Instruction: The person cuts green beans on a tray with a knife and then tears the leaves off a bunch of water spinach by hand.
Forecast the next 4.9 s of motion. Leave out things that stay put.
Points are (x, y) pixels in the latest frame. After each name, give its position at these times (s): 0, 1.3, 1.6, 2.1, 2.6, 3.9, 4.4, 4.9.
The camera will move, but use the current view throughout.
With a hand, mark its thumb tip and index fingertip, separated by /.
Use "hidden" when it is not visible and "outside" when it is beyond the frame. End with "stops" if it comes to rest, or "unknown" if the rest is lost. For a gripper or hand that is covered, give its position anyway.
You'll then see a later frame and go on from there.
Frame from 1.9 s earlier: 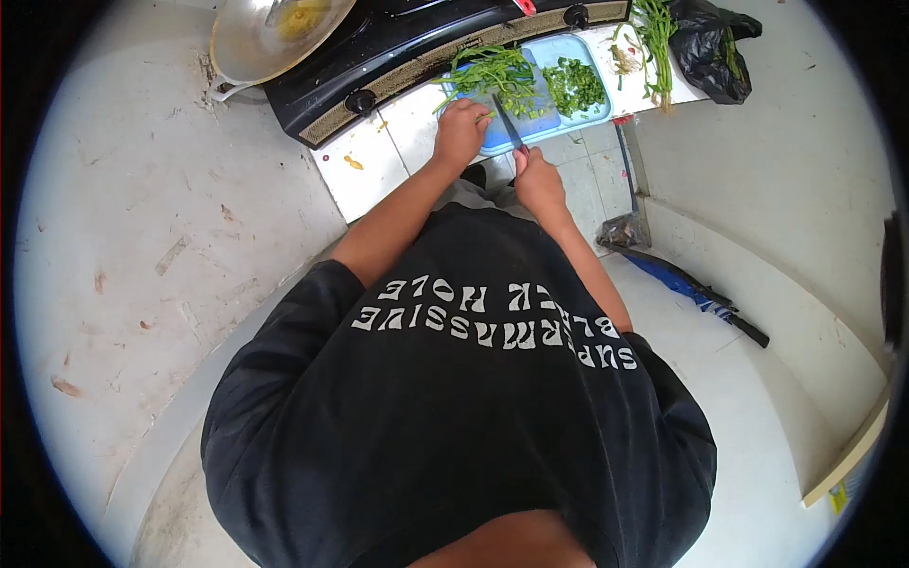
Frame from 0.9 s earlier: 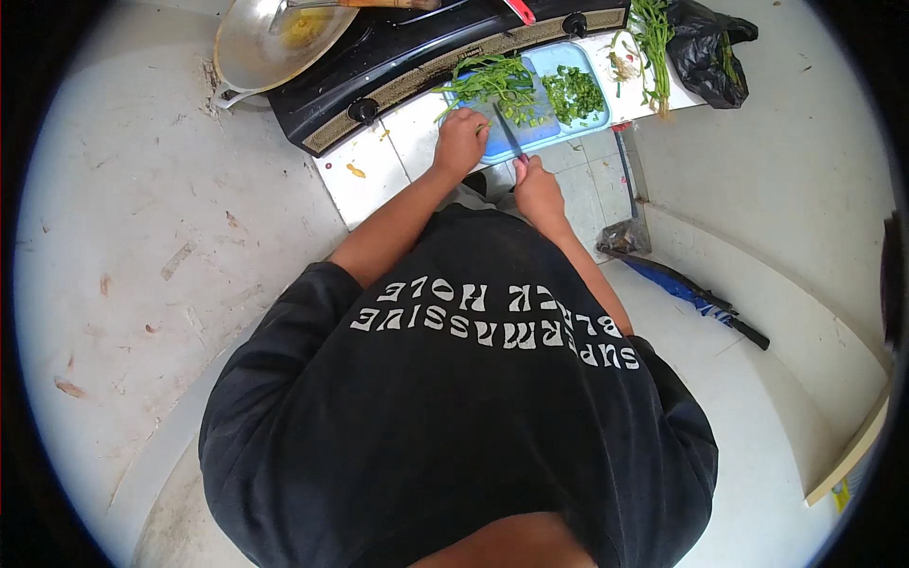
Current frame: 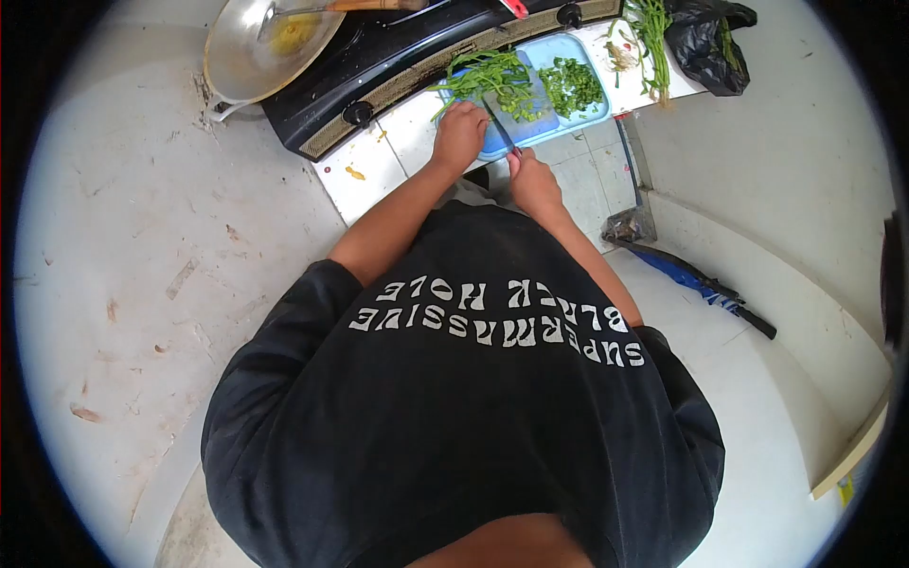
kitchen knife with dark blade: (501, 129) (510, 146) (520, 134) (523, 130) (513, 136) (505, 137) (512, 136) (504, 137)
right hand: (512, 157)/(524, 162) (522, 174)/(535, 181) (530, 161)/(542, 171) (533, 157)/(546, 166) (521, 165)/(534, 173) (514, 165)/(529, 173) (521, 167)/(534, 174) (514, 166)/(528, 174)

